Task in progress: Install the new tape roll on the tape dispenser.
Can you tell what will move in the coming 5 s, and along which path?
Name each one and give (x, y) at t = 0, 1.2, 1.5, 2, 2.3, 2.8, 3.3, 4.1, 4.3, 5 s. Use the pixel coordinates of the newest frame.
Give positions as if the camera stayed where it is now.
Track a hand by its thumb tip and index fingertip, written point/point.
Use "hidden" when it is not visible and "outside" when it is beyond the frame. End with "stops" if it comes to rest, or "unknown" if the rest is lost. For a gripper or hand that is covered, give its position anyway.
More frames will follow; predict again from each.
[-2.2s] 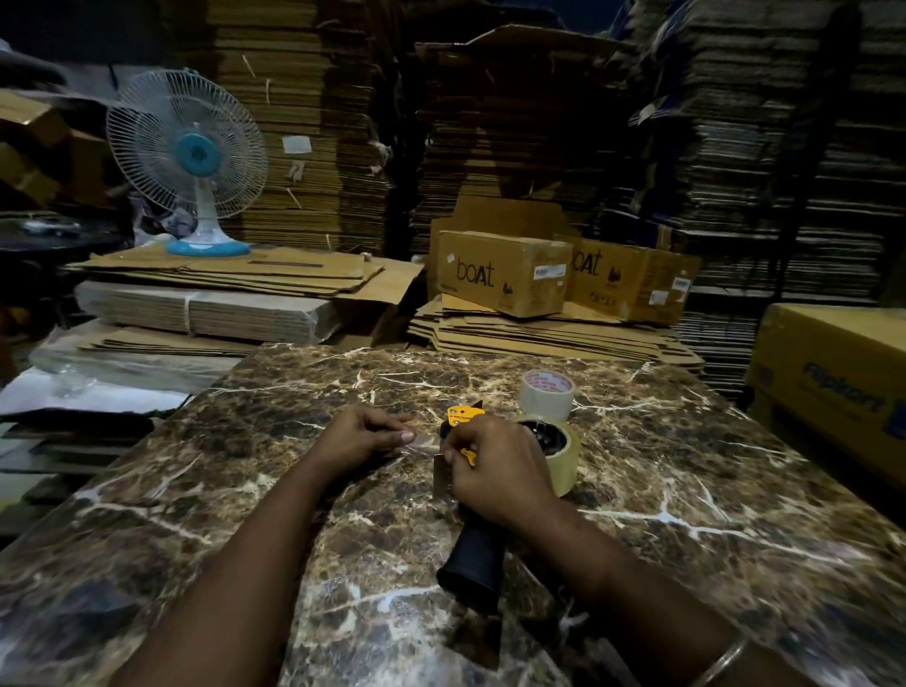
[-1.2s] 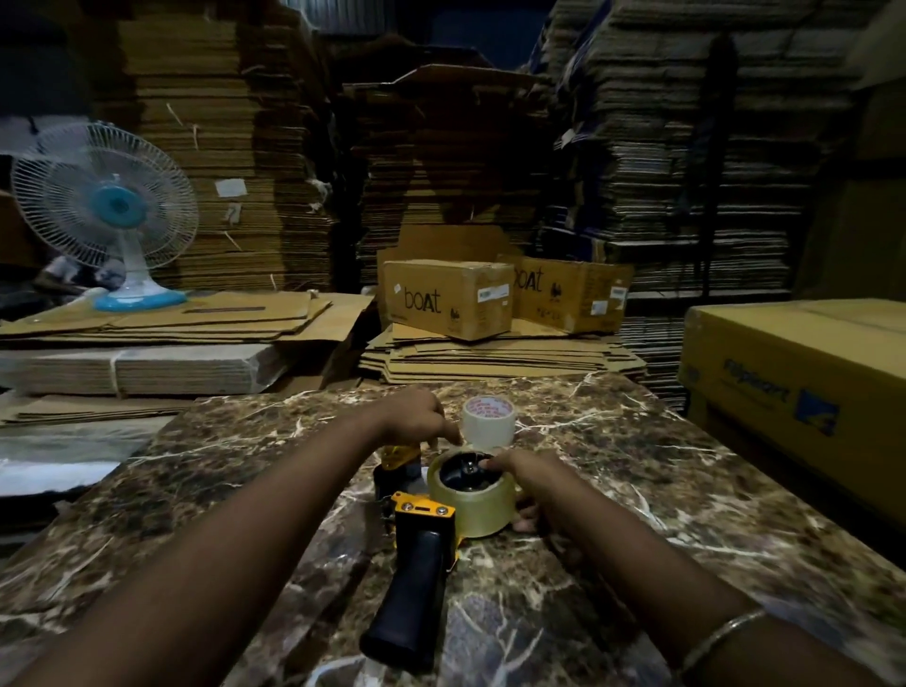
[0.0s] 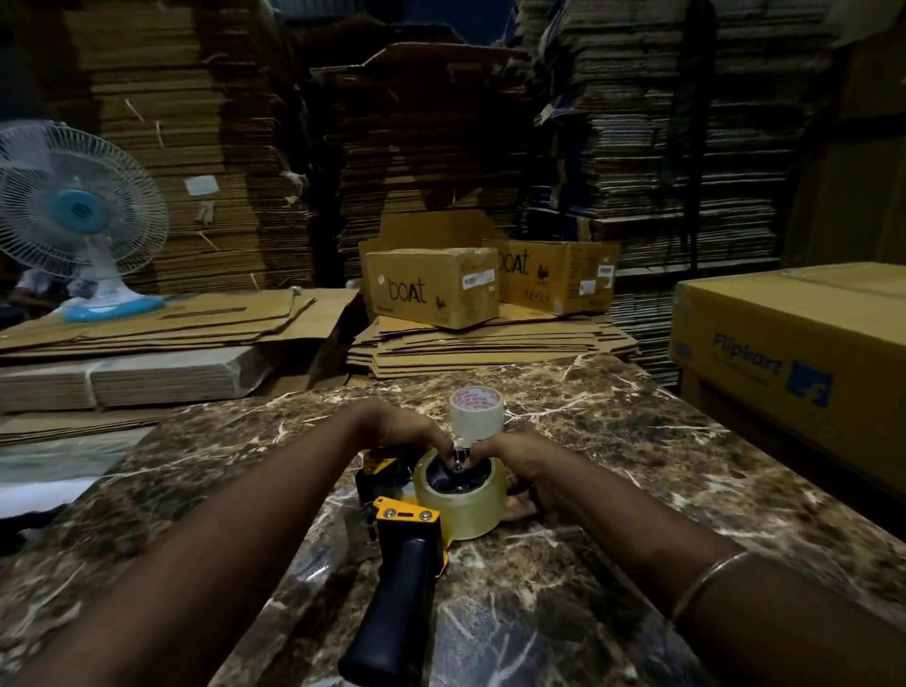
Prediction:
black and yellow tape dispenser: (406, 523) (411, 522) (410, 521) (438, 524) stops
full roll of clear yellowish tape: (460, 492) (454, 472) (450, 466) (453, 460) (451, 432) (423, 338) (438, 363) (461, 403) (454, 421) (455, 450)
left hand: (454, 462)/(436, 482) (446, 461)/(442, 476) (445, 457)/(441, 466) (443, 446)/(440, 449) (447, 412)/(447, 420) (402, 335)/(408, 342) (457, 376)/(479, 381) (413, 378)/(430, 403) (429, 403)/(426, 414) (439, 407)/(421, 426)
right hand: (465, 470)/(483, 457) (455, 455)/(501, 428) (443, 449)/(489, 426) (467, 440)/(490, 433) (457, 407)/(474, 412) (487, 310)/(464, 289) (449, 330)/(414, 281) (470, 371)/(489, 371) (466, 390)/(486, 396) (476, 417)/(491, 426)

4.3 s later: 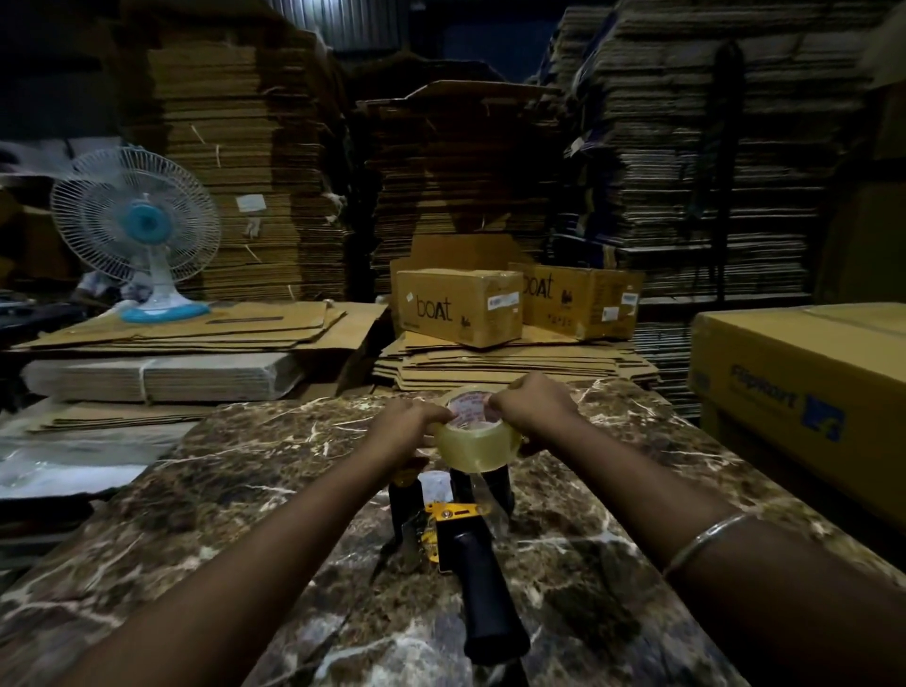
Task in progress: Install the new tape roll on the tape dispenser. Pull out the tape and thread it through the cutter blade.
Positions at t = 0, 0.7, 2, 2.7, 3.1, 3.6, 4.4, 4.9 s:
full roll of clear yellowish tape: (476, 429) (475, 457) (484, 489) (479, 486) (479, 486) (478, 487) (480, 485) (464, 478)
left hand: (454, 411)/(450, 422) (462, 418)/(445, 433) (476, 444)/(476, 430) (460, 414)/(453, 420) (437, 458)/(431, 473) (427, 479)/(406, 482) (428, 489)/(420, 485) (416, 494)/(407, 497)
right hand: (487, 402)/(506, 409) (495, 428)/(509, 438) (505, 424)/(502, 454) (520, 447)/(503, 429) (513, 487)/(502, 440) (499, 500)/(508, 490) (474, 501)/(489, 470) (410, 537)/(454, 525)

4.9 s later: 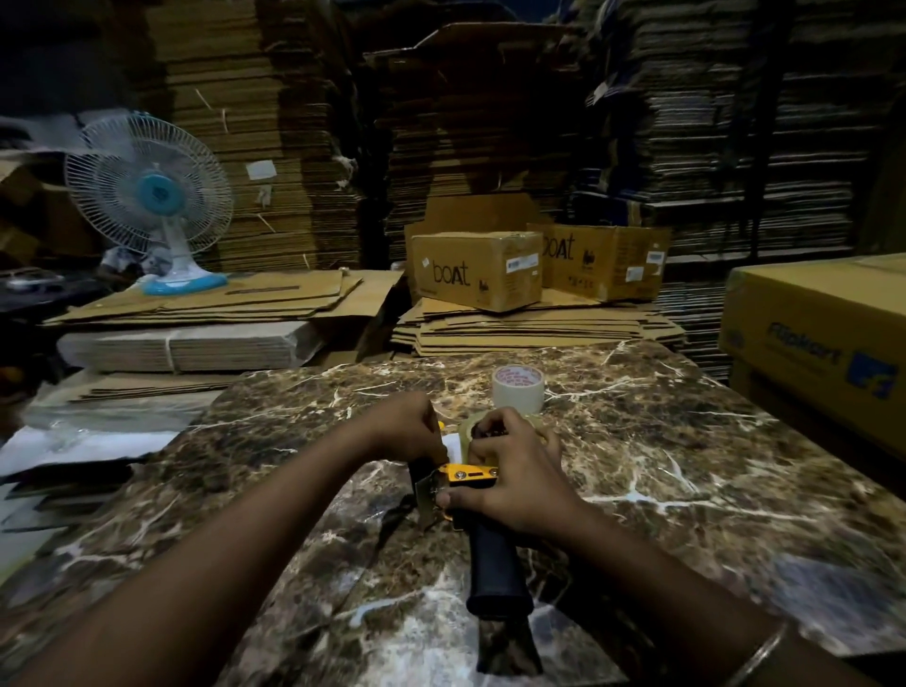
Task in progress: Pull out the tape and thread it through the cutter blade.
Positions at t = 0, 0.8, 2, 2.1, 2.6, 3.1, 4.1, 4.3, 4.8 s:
black and yellow tape dispenser: (470, 484) (466, 483) (471, 499) (470, 499) (467, 497) (465, 500) (455, 480) (455, 481) (476, 520)
full roll of clear yellowish tape: (488, 439) (480, 440) (509, 443) (509, 443) (509, 443) (509, 443) (509, 443) (501, 442) (504, 460)
left hand: (440, 456)/(431, 459) (389, 492)/(385, 490) (363, 502)/(371, 481) (355, 494)/(362, 479) (350, 480)/(357, 476) (363, 456)/(377, 455) (352, 475)/(367, 486) (363, 477)/(375, 484) (363, 467)/(387, 474)
right hand: (436, 497)/(480, 485) (433, 491)/(474, 474) (401, 514)/(401, 412) (400, 514)/(402, 414) (391, 509)/(400, 421) (390, 492)/(402, 421) (414, 443)/(424, 417) (455, 429)/(471, 424) (545, 507)/(499, 571)

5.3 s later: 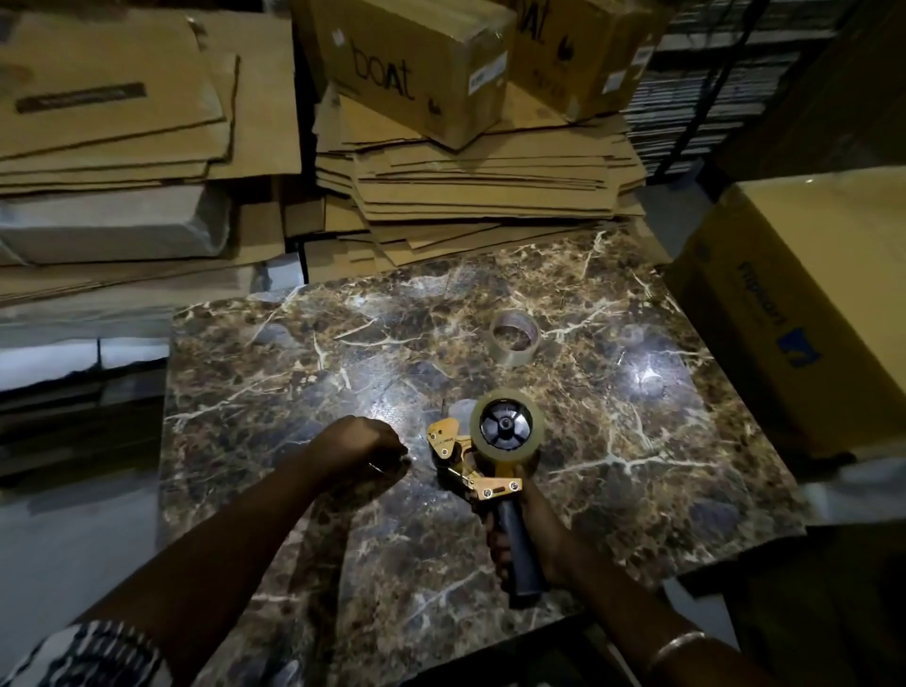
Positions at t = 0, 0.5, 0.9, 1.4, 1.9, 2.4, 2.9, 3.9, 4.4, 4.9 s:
black and yellow tape dispenser: (491, 486) (433, 476) (423, 494) (414, 503) (452, 538) (461, 544) (451, 527) (454, 531) stops
full roll of clear yellowish tape: (505, 428) (437, 404) (421, 425) (408, 435) (440, 469) (443, 482) (429, 468) (428, 481) (440, 479) (437, 482)
left hand: (385, 470)/(397, 459) (333, 457)/(353, 453) (346, 446)/(353, 448) (356, 458)/(359, 447) (364, 462)/(359, 450) (400, 488)/(407, 460) (406, 500)/(405, 464) (403, 500)/(403, 469) (409, 498)/(406, 466) (410, 501)/(405, 465)
right hand: (508, 467)/(479, 519) (462, 444)/(442, 498) (440, 464)/(449, 510) (422, 474)/(449, 536) (469, 502)/(482, 553) (479, 511)/(495, 553) (465, 486)/(488, 508) (473, 512)/(493, 547) (478, 515)/(499, 543) (472, 523)/(506, 551)

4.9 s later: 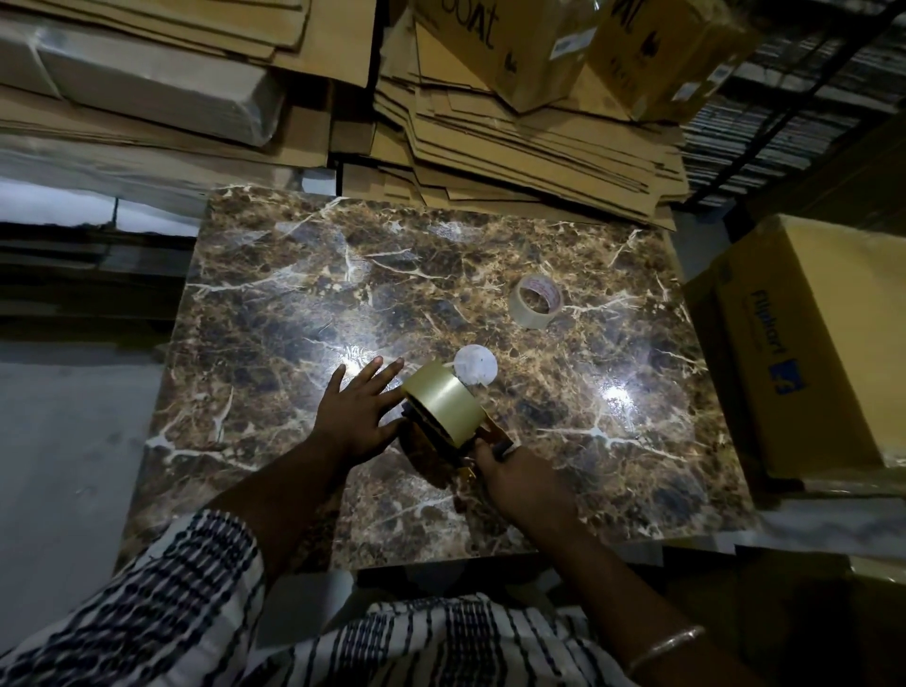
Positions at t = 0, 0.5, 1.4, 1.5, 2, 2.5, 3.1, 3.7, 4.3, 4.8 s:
black and yellow tape dispenser: (453, 452) (526, 456) (576, 429) (575, 427) (594, 425) (567, 427) stops
full roll of clear yellowish tape: (443, 404) (532, 393) (581, 378) (578, 376) (596, 374) (577, 374) (572, 371) (568, 372) stops
left hand: (410, 418)/(409, 388) (410, 419)/(412, 378) (467, 430)/(431, 403) (501, 434)/(474, 414) (561, 430)/(539, 426) (540, 435)/(545, 428) (523, 441)/(525, 437) (517, 453)/(514, 448) (518, 454)/(515, 451) (501, 441)/(508, 429)
right hand: (471, 443)/(490, 480) (550, 432)/(537, 473) (591, 411)/(576, 454) (592, 405)/(564, 430) (608, 423)/(599, 419) (569, 446)/(578, 421) (581, 444)/(585, 415) (578, 445)/(582, 414) stops

